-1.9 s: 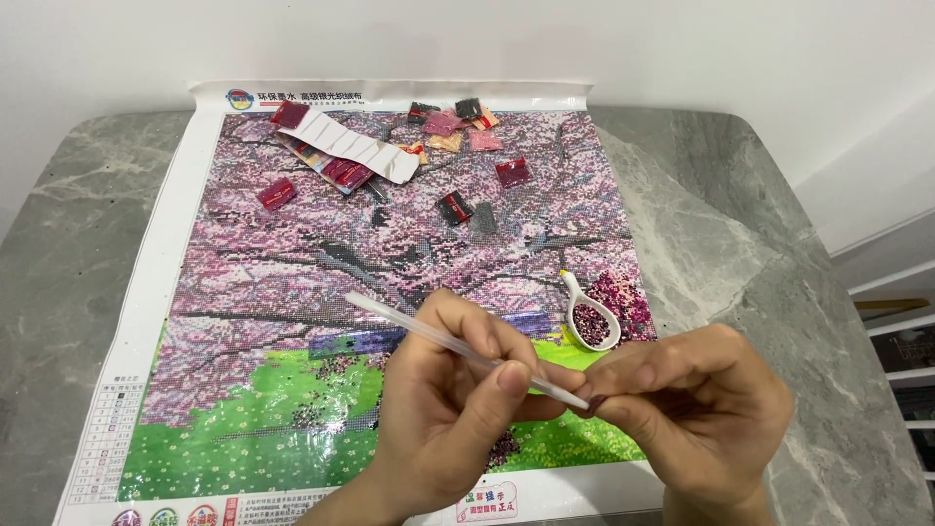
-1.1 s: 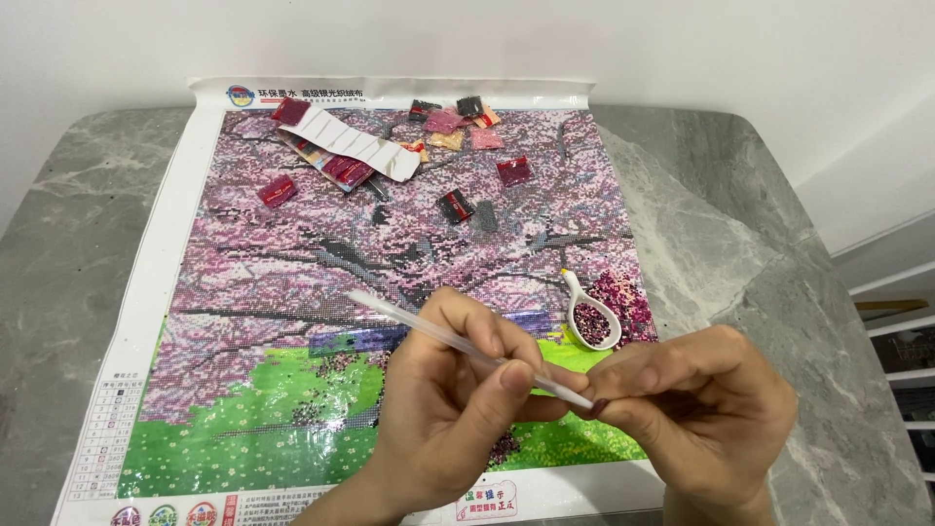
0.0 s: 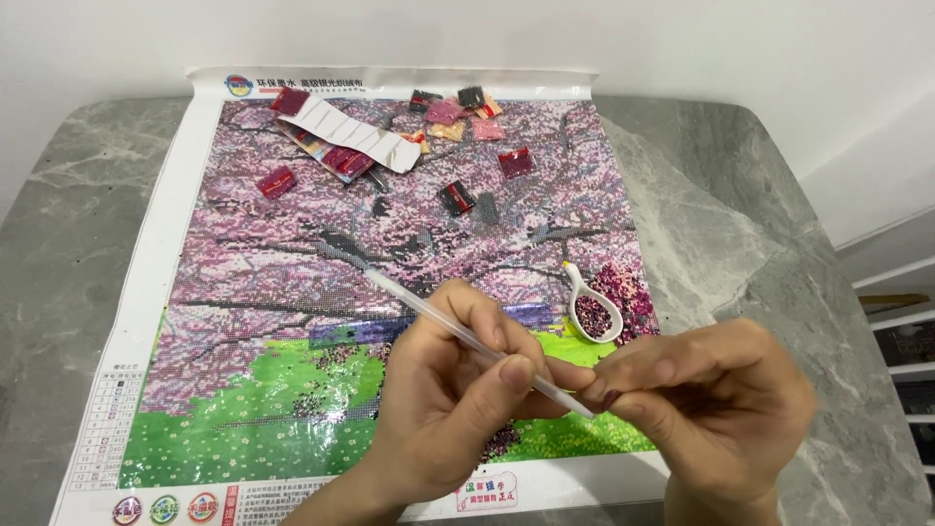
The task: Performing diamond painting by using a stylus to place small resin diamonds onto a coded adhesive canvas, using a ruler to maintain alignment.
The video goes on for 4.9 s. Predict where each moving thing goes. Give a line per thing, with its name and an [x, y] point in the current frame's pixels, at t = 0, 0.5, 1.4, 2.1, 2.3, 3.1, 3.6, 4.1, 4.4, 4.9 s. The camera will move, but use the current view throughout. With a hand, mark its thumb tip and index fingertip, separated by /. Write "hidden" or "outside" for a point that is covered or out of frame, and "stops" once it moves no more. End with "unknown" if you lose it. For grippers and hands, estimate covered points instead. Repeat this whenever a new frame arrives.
translucent white stylus: [479, 345] [421, 421] [446, 525] [455, 521] [454, 521] [453, 520] [453, 513] [476, 400] [523, 374] [522, 381]
small dark red wax piece: [609, 399] [652, 406] hidden hidden hidden hidden hidden hidden hidden hidden
left hand: [524, 363]/[494, 345] [468, 433]/[465, 414] [477, 516]/[473, 506] [481, 506]/[474, 500] [480, 506]/[477, 497] [480, 505]/[473, 497] [478, 502]/[474, 494] [511, 406]/[510, 400] [533, 392]/[543, 386] [528, 401]/[541, 392]
right hand: [619, 398]/[668, 375] [658, 404]/[664, 379] [583, 359]/[583, 358] [567, 359]/[569, 359] [566, 362]/[566, 360] [562, 365]/[561, 364] [558, 368]/[557, 367] [548, 369]/[544, 365] [553, 362]/[550, 352] [548, 360]/[547, 350]

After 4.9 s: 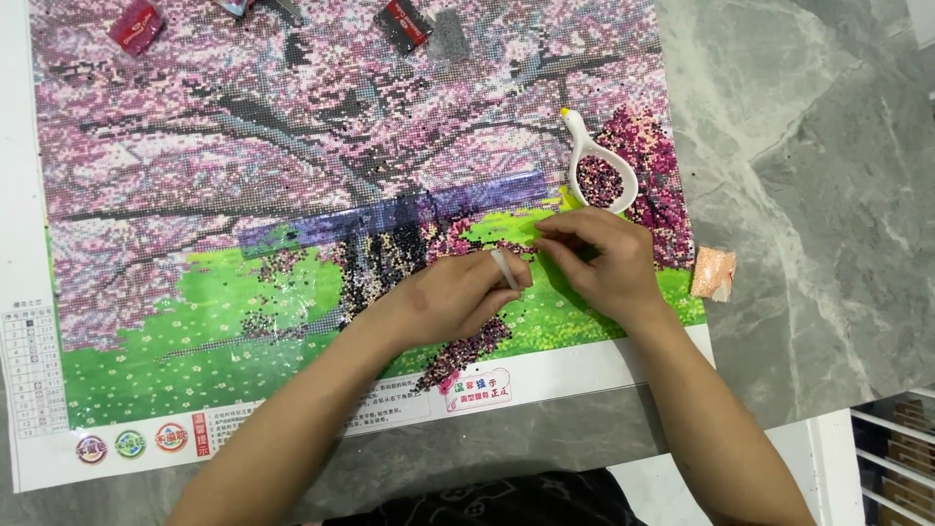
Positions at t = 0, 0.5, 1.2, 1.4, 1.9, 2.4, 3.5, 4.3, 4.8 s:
translucent white stylus: [505, 270] [505, 268] [459, 303] [386, 321] [280, 334] [297, 343] [242, 341] [276, 341] [327, 343]
left hand: [514, 293]/[529, 281] [516, 293]/[525, 282] [493, 350]/[489, 319] [431, 372]/[421, 342] [334, 334]/[321, 323] [343, 330]/[339, 324] [312, 330]/[307, 325] [327, 333]/[321, 326] [366, 334]/[359, 334]
right hand: [538, 239]/[536, 228] [539, 240]/[535, 228] [533, 246]/[539, 231] [530, 241]/[534, 231] [525, 225]/[520, 225] [522, 225]/[511, 233] [534, 223]/[525, 226] [541, 243]/[532, 247] [476, 314]/[459, 305]

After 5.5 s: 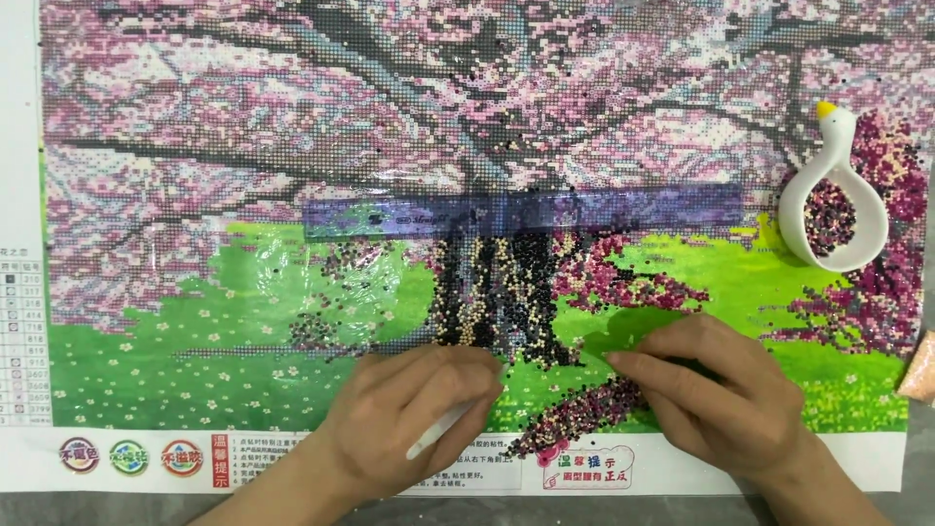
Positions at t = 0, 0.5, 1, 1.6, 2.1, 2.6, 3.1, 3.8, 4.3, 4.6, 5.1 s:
translucent white stylus: [453, 415] [417, 398] [473, 236] [470, 241] [505, 368] [510, 332] [564, 312] [557, 293] [564, 315] [543, 286] [585, 287]
transparent blue ruler: [523, 213] [523, 213] [540, 223] [563, 261] [539, 401] [538, 383] [535, 382] [519, 407] [568, 439] [558, 396] [573, 420]
left hand: [496, 386]/[487, 387] [481, 401]/[480, 393] [484, 296]/[476, 244] [465, 296]/[454, 311] [482, 429]/[478, 436] [432, 378]/[475, 368] [510, 334]/[529, 331] [506, 325]/[514, 325] [469, 366]/[510, 331] [458, 335]/[493, 302] [558, 336]/[554, 296]
right hand: [634, 365]/[616, 354] [642, 369]/[633, 357] [755, 359]/[735, 354] [768, 397]/[775, 389] [673, 383]/[607, 384] [634, 374]/[600, 365] [634, 384]/[596, 368] [680, 373]/[634, 355] [634, 404]/[632, 395] [628, 388]/[596, 361] [624, 369]/[581, 325]

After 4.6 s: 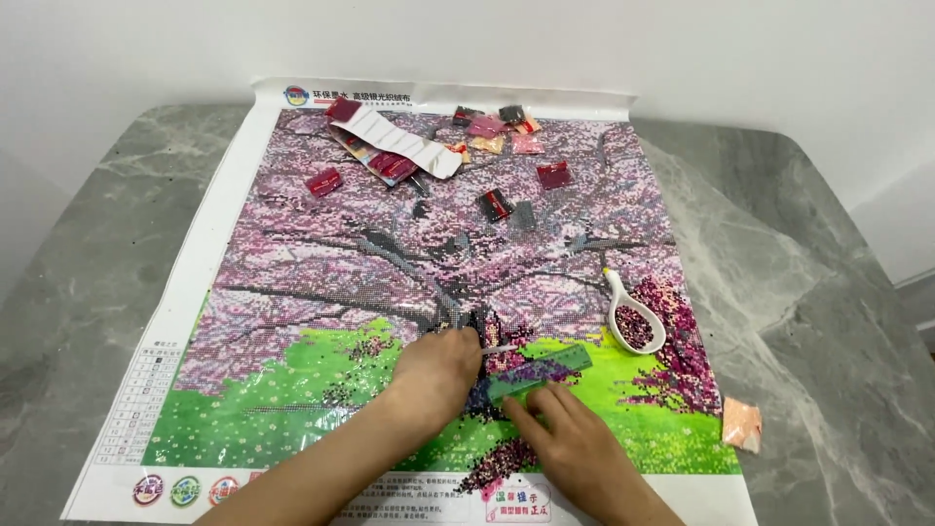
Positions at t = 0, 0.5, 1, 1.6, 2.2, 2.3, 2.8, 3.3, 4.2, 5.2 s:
translucent white stylus: [476, 354] [501, 357] [465, 369] [419, 311] [410, 338] [412, 330] [447, 181] [425, 236] [448, 220] [453, 224]
left hand: [428, 381]/[449, 366] [487, 387]/[486, 366] [424, 394]/[442, 380] [407, 326]/[413, 338] [382, 349]/[393, 330] [394, 345]/[391, 342] [471, 189]/[474, 185] [474, 242]/[460, 225] [490, 227]/[487, 211] [493, 231]/[497, 222]
right hand: [536, 428]/[508, 397] [531, 413]/[500, 379] [531, 414]/[503, 383] [539, 411]/[505, 375] [554, 378]/[556, 342] [554, 362]/[560, 337] [532, 216]/[527, 191] [557, 248]/[552, 223] [539, 241]/[543, 215] [539, 242]/[544, 215]

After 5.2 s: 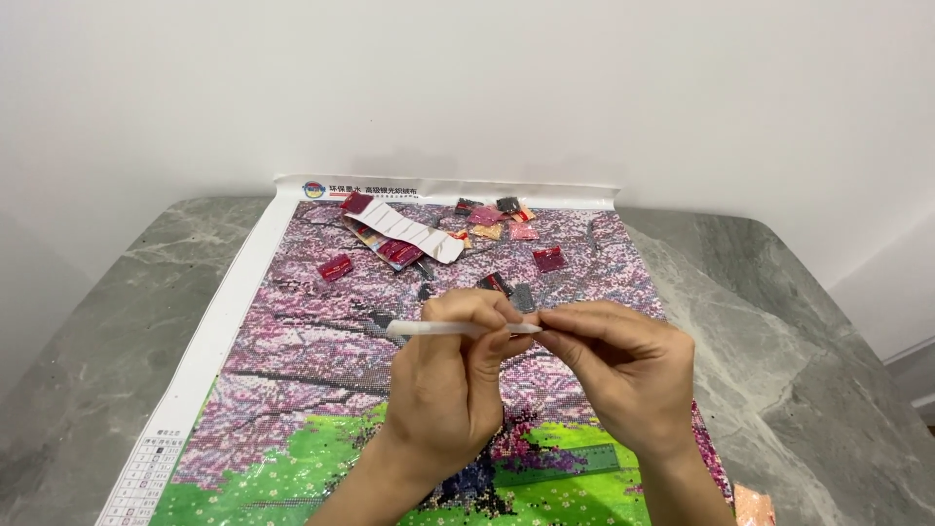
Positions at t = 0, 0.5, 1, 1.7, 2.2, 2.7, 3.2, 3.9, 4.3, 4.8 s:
translucent white stylus: [465, 327] [459, 341] [409, 330] [263, 310] [442, 314] [436, 322] [441, 325] [453, 342] [484, 380] [438, 345]
small dark red wax piece: [542, 324] [544, 325] hidden hidden hidden hidden [560, 333] [562, 324] [553, 310] [570, 334]
left hand: [500, 333]/[503, 325] [496, 338]/[495, 332] [462, 330]/[445, 316] [244, 298]/[234, 271] [483, 318]/[468, 308] [472, 325]/[457, 316] [482, 331]/[467, 321] [494, 344]/[483, 334] [524, 359]/[515, 353] [480, 344]/[459, 337]
right hand: [540, 337]/[543, 314] [545, 341]/[546, 319] [595, 354]/[580, 344] [763, 286]/[750, 293] [566, 337]/[555, 336] [566, 338]/[544, 335] [566, 334]/[544, 332] [572, 323]/[555, 325] [558, 328]/[545, 314] [576, 338]/[559, 344]

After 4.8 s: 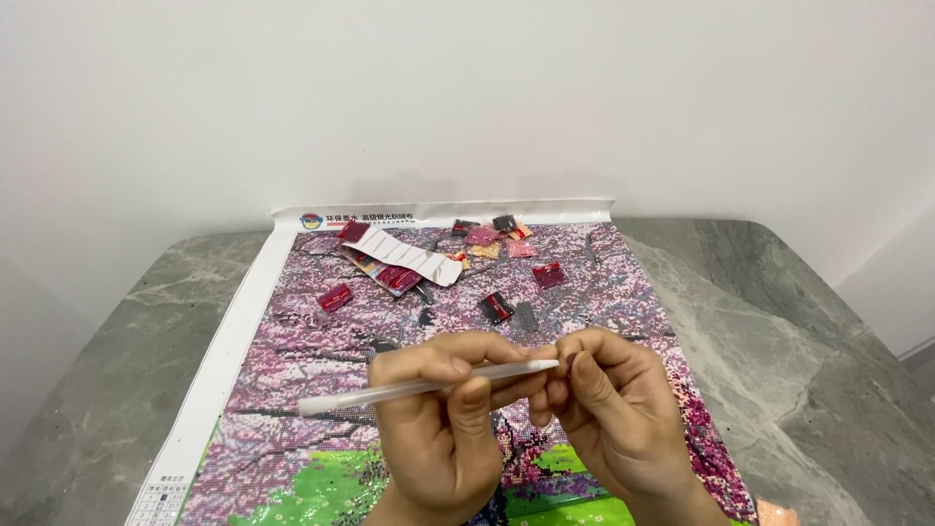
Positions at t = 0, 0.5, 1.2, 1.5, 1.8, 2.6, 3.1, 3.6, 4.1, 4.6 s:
translucent white stylus: [431, 384] [440, 370] [442, 369] [440, 368] [436, 367] [411, 394] [425, 397] [415, 399] [442, 422] [428, 403]
small dark red wax piece: [570, 359] [568, 369] [569, 371] [568, 373] [568, 375] [564, 424] [568, 421] [566, 409] [572, 408] [574, 410]
left hand: [474, 381]/[452, 375] [482, 376]/[466, 364] [482, 378]/[469, 363] [479, 374]/[467, 362] [474, 375]/[463, 364] [440, 394]/[435, 388] [463, 400]/[441, 389] [461, 402]/[436, 390] [497, 416]/[462, 407] [471, 404]/[447, 396]
right hand: [576, 363]/[559, 370] [573, 368]/[545, 363] [577, 371]/[541, 365] [573, 374]/[552, 378] [572, 380]/[542, 372] [570, 432]/[589, 410] [572, 430]/[604, 405] [573, 417]/[599, 393] [576, 421]/[603, 389] [578, 416]/[604, 386]

